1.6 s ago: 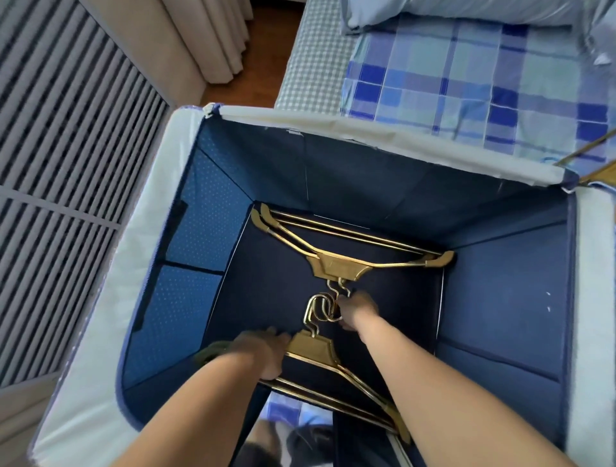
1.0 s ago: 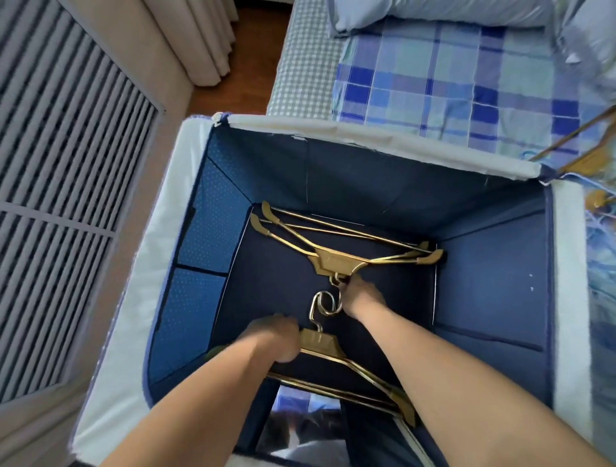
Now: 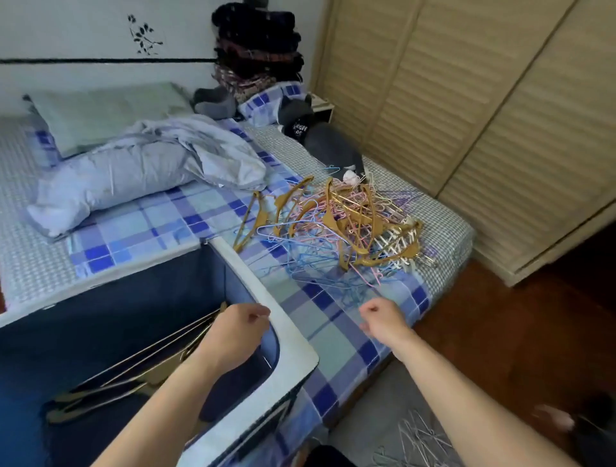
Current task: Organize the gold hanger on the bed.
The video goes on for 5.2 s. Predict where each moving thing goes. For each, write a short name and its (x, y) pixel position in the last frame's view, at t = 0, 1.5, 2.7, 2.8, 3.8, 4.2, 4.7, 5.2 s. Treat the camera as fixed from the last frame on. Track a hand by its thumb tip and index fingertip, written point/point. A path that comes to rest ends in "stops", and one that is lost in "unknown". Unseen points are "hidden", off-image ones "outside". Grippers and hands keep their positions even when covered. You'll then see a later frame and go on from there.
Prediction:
gold hanger: (332, 221) (332, 221) (360, 195) (357, 201) (309, 265) (309, 260) (322, 225) (345, 226)
gold hanger: (375, 226) (375, 226) (375, 226) (375, 226) (375, 224) (368, 213) (370, 189) (367, 197)
left hand: (258, 320)/(270, 317) (333, 274)/(336, 273) (363, 251)/(364, 248) (378, 232)/(383, 235) (353, 264)/(356, 265) (356, 255)/(357, 263) (365, 220)/(364, 224) (380, 218)/(379, 217)
right hand: (364, 313)/(358, 318) (408, 270)/(406, 273) (391, 210)/(389, 215) (391, 218)/(389, 223) (374, 235)/(374, 238) (369, 216)/(367, 219) (369, 185)/(371, 183) (364, 199)/(364, 192)

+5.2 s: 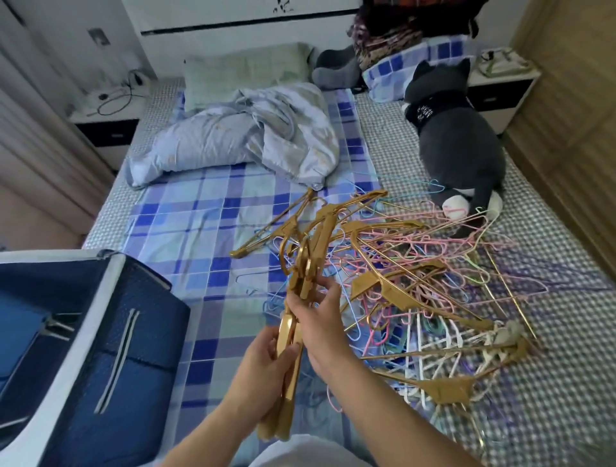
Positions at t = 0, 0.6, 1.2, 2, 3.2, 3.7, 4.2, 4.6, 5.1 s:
gold hanger: (291, 306) (218, 288) (266, 330) (243, 358) (262, 398) (254, 349) (233, 333) (239, 339) (222, 360)
gold hanger: (308, 289) (347, 293) (287, 339) (253, 363) (276, 409) (265, 352) (245, 335) (251, 337) (233, 352)
gold hanger: (448, 387) (448, 387) (448, 387) (448, 387) (444, 385) (395, 315) (300, 328) (265, 333) (243, 351)
left hand: (296, 340)/(297, 337) (191, 337)/(190, 341) (283, 365)/(275, 346) (277, 341)/(267, 327) (281, 400)/(279, 401) (250, 350)/(242, 358) (253, 297)/(261, 277) (243, 320)/(248, 307) (214, 348)/(224, 335)
right hand: (289, 292)/(309, 278) (358, 283)/(353, 283) (289, 335)/(293, 333) (302, 307)/(327, 340) (458, 402)/(434, 369) (379, 327)/(379, 322) (286, 295)/(286, 301) (342, 310)/(343, 309) (414, 306)/(407, 288)

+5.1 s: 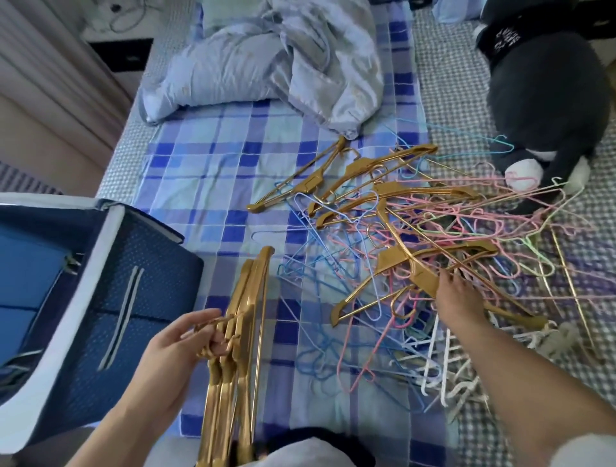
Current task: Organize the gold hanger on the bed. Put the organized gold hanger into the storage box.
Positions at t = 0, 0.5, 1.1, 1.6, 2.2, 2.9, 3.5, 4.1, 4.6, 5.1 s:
gold hanger: (221, 342) (225, 340) (192, 344) (148, 399) outside outside outside outside outside outside
gold hanger: (231, 342) (236, 341) (204, 345) (161, 398) outside outside outside outside outside outside
gold hanger: (244, 337) (245, 339) (211, 349) (172, 397) outside outside outside (85, 289) (118, 278) (68, 281)
gold hanger: (426, 278) (438, 279) (333, 311) (219, 348) outside outside outside (70, 285) (110, 276) (58, 278)
left hand: (212, 331)/(224, 317) (215, 318)/(226, 303) (195, 322)/(209, 304) (170, 367)/(179, 340) outside outside outside outside outside outside
right hand: (450, 295)/(445, 271) (435, 305)/(442, 301) (340, 286)/(338, 288) (259, 297)/(242, 286) outside outside outside (84, 288)/(83, 278) (124, 281)/(120, 263) (41, 273)/(48, 256)

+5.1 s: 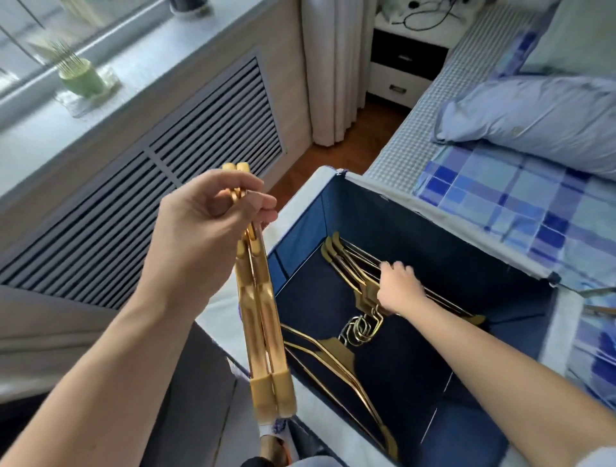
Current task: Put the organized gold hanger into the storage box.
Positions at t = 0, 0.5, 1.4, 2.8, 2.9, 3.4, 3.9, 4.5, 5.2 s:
gold hanger: (245, 270) (398, 297) (347, 300) (337, 357) (338, 355) (351, 351) (351, 351) hidden hidden
gold hanger: (260, 270) (417, 298) (335, 285) (340, 352) (341, 351) (356, 351) (356, 351) hidden hidden
left hand: (261, 196)/(266, 184) (430, 219)/(463, 206) (336, 207)/(349, 186) (252, 324)/(239, 292) (252, 323)/(239, 287) (411, 373)/(425, 365) outside outside outside
right hand: (382, 285)/(383, 264) (381, 331)/(401, 259) (359, 310)/(365, 281) (349, 383)/(364, 362) (354, 372)/(367, 362) outside/(572, 457) outside outside outside

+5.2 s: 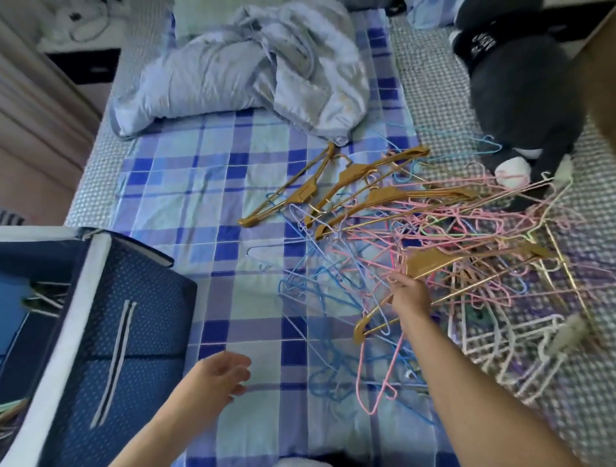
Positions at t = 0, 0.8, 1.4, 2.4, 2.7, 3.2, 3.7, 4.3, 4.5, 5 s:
gold hanger: (428, 263) (278, 246) (203, 266) (227, 279) (215, 276) (194, 239) (228, 192) (260, 192) (245, 178) (167, 217)
gold hanger: (387, 196) (387, 196) (382, 196) (282, 269) (236, 269) (199, 237) (236, 192) (265, 189) (251, 175) (177, 215)
gold hanger: (301, 192) (301, 192) (301, 192) (301, 192) (301, 192) (301, 192) (301, 192) (299, 187) (286, 168) (207, 173)
gold hanger: (355, 173) (355, 173) (355, 173) (355, 173) (355, 173) (355, 173) (352, 174) (361, 174) (364, 169) (344, 139)
left hand: (239, 373)/(250, 372) (289, 276)/(293, 274) (218, 293)/(217, 288) (253, 304)/(273, 287) (244, 298)/(264, 297) (218, 249)/(214, 253) (246, 207)/(239, 208) (262, 207)/(254, 206) (257, 194)/(249, 196) (201, 230)/(204, 231)
right hand: (397, 288)/(383, 275) (283, 298)/(265, 302) (372, 211)/(370, 214) (337, 275)/(315, 282) (260, 292)/(244, 309) (306, 243)/(305, 251) (330, 202)/(334, 202) (367, 190)/(365, 188) (373, 182)/(367, 177) (378, 121)/(367, 126)

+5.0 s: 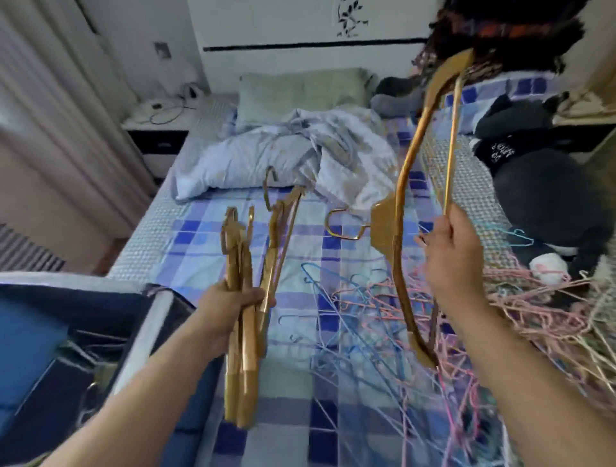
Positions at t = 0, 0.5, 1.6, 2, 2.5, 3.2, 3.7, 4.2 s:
gold hanger: hidden (70, 449) (70, 449) (70, 449) (70, 449) (70, 449) (70, 449) outside
gold hanger: hidden (76, 442) (76, 442) (76, 442) (76, 442) (76, 442) (76, 442) (54, 465)
gold hanger: (234, 284) (156, 439) outside outside outside outside outside outside
gold hanger: (247, 284) (184, 422) outside outside outside outside outside outside
gold hanger: (272, 246) (242, 350) outside outside outside outside outside outside
gold hanger: (397, 226) (280, 314) outside outside outside outside outside outside
left hand: (262, 299)/(265, 301) outside/(236, 437) outside outside outside outside outside outside
right hand: (440, 218)/(429, 221) (308, 334)/(293, 327) outside outside outside outside (102, 453)/(107, 439) outside

